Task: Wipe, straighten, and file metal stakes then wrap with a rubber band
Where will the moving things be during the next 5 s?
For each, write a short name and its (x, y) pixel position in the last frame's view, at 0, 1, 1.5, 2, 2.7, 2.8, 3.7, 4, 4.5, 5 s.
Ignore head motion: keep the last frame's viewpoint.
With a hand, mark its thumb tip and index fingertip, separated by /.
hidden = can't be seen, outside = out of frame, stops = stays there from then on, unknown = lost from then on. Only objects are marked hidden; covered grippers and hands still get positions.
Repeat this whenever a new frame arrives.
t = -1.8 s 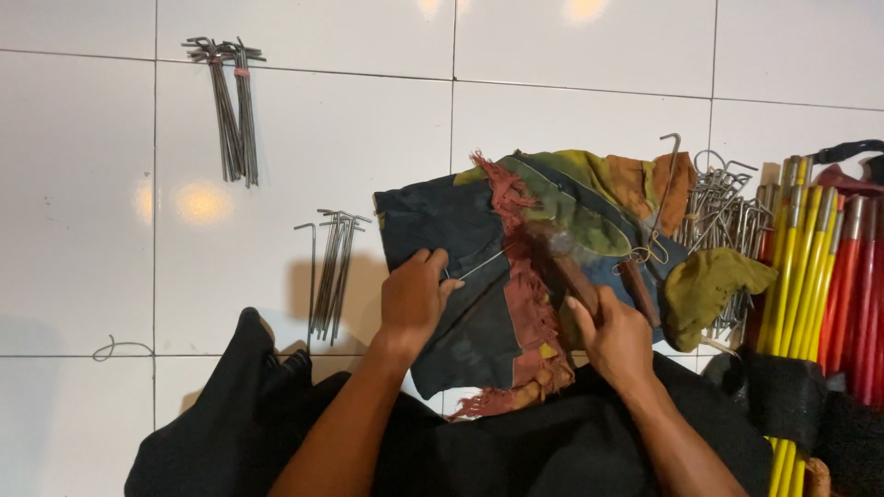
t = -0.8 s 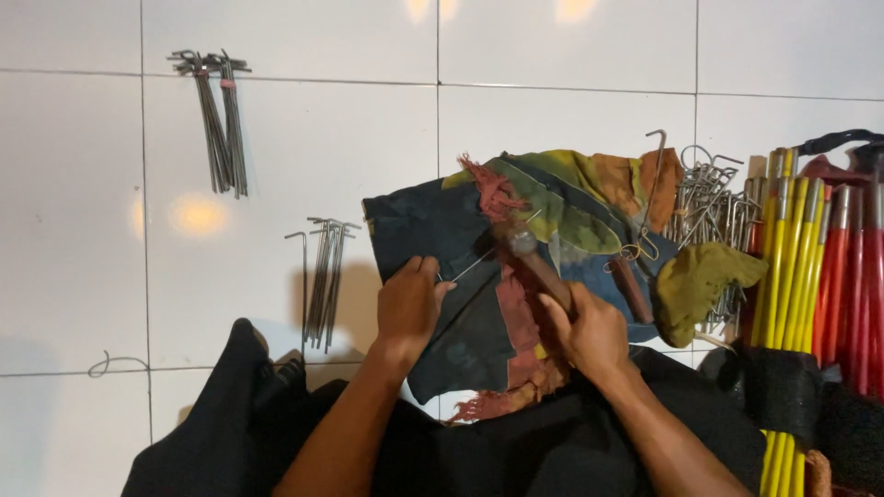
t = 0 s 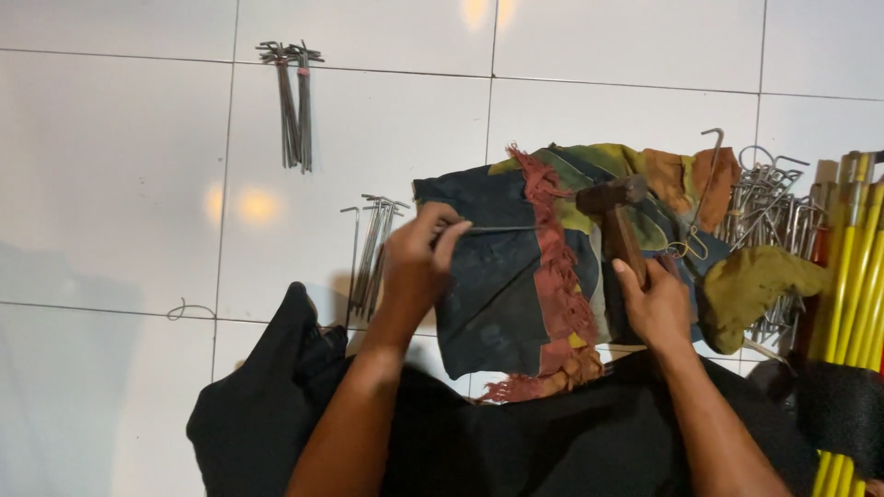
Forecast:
wooden-handled hammer: (620, 237) (626, 231) (625, 228) (657, 258) (644, 269) stops
bundle of metal stakes: (370, 257) (365, 244) (363, 250) (413, 271) (483, 312) (484, 316) (485, 344) (487, 346) (489, 344) (494, 339)
left hand: (470, 224)/(460, 223) (371, 243)/(361, 231) (359, 258)/(359, 250) (424, 249)/(428, 250) (494, 273)/(509, 272) (488, 265)/(504, 264) (501, 295)/(513, 297) (501, 295)/(514, 299) (505, 288)/(517, 293) (507, 289)/(520, 293)
right hand: (618, 266)/(632, 277) (621, 255)/(623, 284) (623, 250)/(621, 278) (666, 277)/(683, 267) (563, 273)/(538, 245) (519, 307)/(503, 296) (495, 375)/(499, 374) (479, 385)/(487, 381) (483, 374)/(487, 377) (486, 375)/(490, 362)

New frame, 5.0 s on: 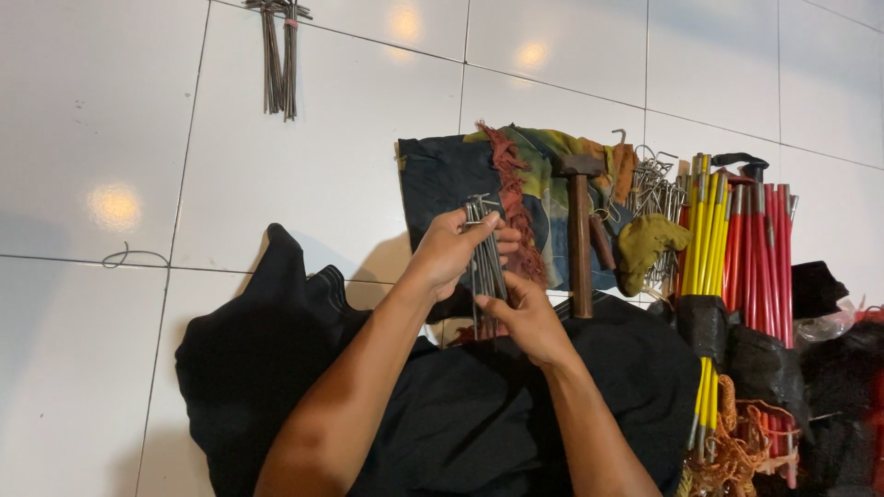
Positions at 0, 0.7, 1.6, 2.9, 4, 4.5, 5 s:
bundle of metal stakes: (485, 262) (479, 266) (463, 264) (505, 253) (489, 305) (484, 281) (483, 275)
left hand: (502, 213)/(505, 224) (487, 205)/(497, 218) (496, 199)/(467, 226) (522, 253)/(507, 262) (498, 323)/(483, 316) (488, 288)/(471, 296) (487, 285)/(469, 291)
right hand: (473, 299)/(476, 289) (493, 281)/(473, 280) (458, 305)/(457, 313) (537, 239)/(516, 206) (517, 304)/(521, 305) (594, 269)/(610, 235) (697, 275)/(698, 274)

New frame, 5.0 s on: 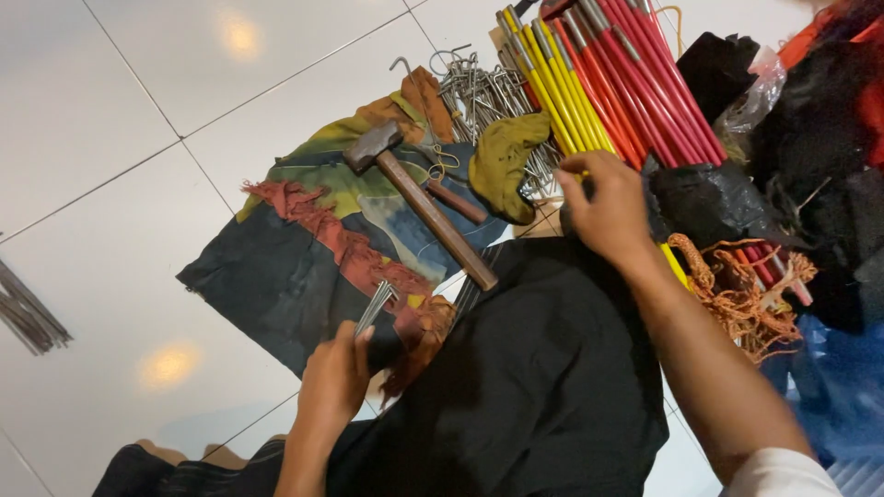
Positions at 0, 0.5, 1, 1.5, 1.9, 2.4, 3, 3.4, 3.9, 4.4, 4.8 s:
bundle of metal stakes: (359, 327) (350, 323) (348, 318) (352, 316) (369, 323) (315, 309) (382, 328) (341, 296) (313, 302) (363, 321) (359, 308)
yellow rubber band: (441, 164) (446, 153) (428, 220) (398, 250) (385, 297) (315, 305) (363, 315) (363, 282) (330, 283) (338, 312) (379, 298)
left hand: (368, 335)/(356, 353) (358, 330)/(348, 349) (356, 321)/(356, 339) (358, 322)/(357, 331) (368, 333)/(369, 332) (314, 304)/(337, 315) (368, 327)/(373, 347) (341, 310)/(365, 318) (308, 305)/(338, 310) (364, 320)/(378, 333) (364, 315)/(379, 324)
right hand: (558, 173)/(562, 168) (463, 142)/(466, 144) (442, 217)/(448, 216) (411, 262)/(388, 234) (396, 334)/(360, 275) (393, 337)/(388, 360) (369, 354)/(344, 334) (376, 284)/(362, 226) (392, 327)/(378, 248) (353, 367)/(341, 351) (388, 303)/(352, 233)

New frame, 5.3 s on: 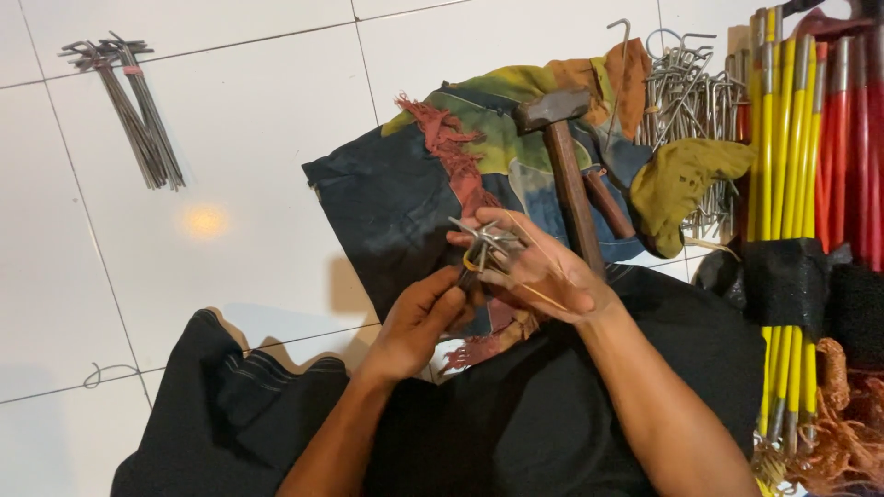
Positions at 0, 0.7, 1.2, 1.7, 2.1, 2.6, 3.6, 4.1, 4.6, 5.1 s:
bundle of metal stakes: (467, 275) (446, 255) (494, 309) (462, 268) (495, 311) (487, 288) (485, 297) (475, 295) (344, 210) (94, 127)
yellow rubber band: (508, 280) (497, 300) (530, 267) (520, 260) (529, 302) (535, 288) (528, 285) (514, 287) (340, 182) (66, 87)
left hand: (463, 291)/(478, 310) (445, 263)/(458, 286) (495, 318)/(483, 334) (461, 279)/(469, 300) (495, 317)/(495, 318) (492, 300)/(500, 302) (484, 295)/(487, 286) (476, 299)/(477, 291) (355, 223)/(348, 220) (89, 126)/(61, 126)
right hand: (597, 311)/(477, 210) (540, 377)/(528, 349) (580, 316)/(490, 250) (585, 288)/(578, 219) (541, 360)/(487, 289) (553, 308)/(529, 220) (529, 333)/(519, 246) (538, 288)/(541, 230) (510, 241)/(509, 220) (493, 256)/(491, 236)

